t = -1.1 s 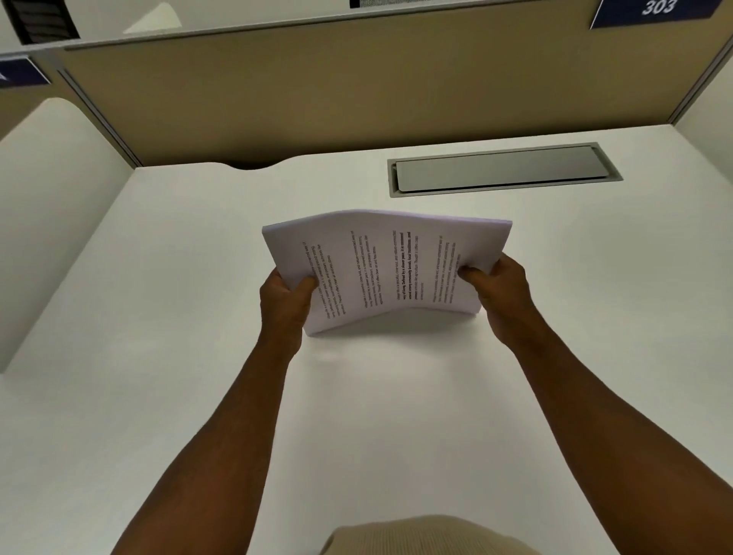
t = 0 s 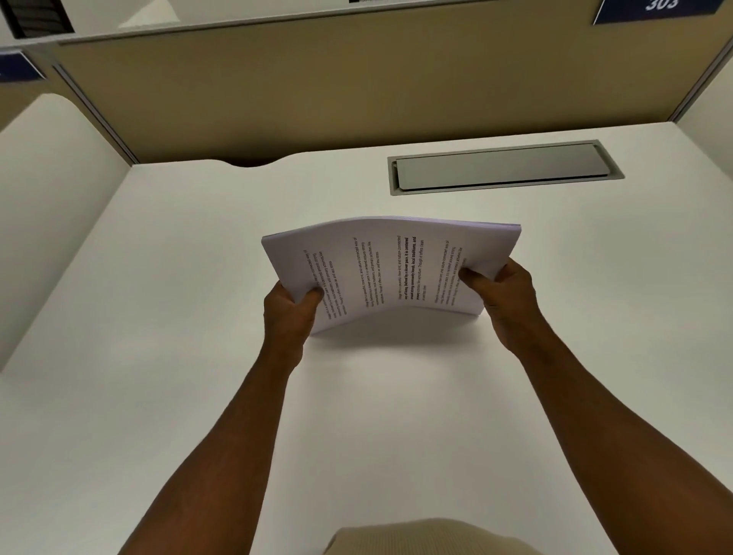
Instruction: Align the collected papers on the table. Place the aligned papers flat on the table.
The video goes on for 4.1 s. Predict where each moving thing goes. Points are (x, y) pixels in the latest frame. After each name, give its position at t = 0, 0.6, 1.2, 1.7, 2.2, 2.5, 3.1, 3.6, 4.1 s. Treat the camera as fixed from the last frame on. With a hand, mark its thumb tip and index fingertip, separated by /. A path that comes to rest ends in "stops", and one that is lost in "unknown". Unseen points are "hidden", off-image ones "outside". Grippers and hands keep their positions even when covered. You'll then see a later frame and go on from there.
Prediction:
stack of printed white papers: (391, 269) (391, 260) (398, 189) (389, 247) (393, 239) (392, 251) (271, 223) (201, 218) (191, 218)
left hand: (322, 288)/(313, 269) (327, 233)/(333, 225) (325, 203)/(311, 166) (338, 265)/(335, 244) (341, 273)/(341, 251) (345, 286)/(346, 264) (220, 251)/(229, 236) (165, 238)/(159, 229) (162, 229)/(152, 226)
right hand: (459, 270)/(464, 253) (447, 223)/(472, 148) (463, 180)/(473, 154) (440, 256)/(441, 232) (451, 265)/(446, 242) (445, 274)/(438, 250) (325, 230)/(321, 217) (243, 223)/(243, 215) (221, 217)/(231, 218)

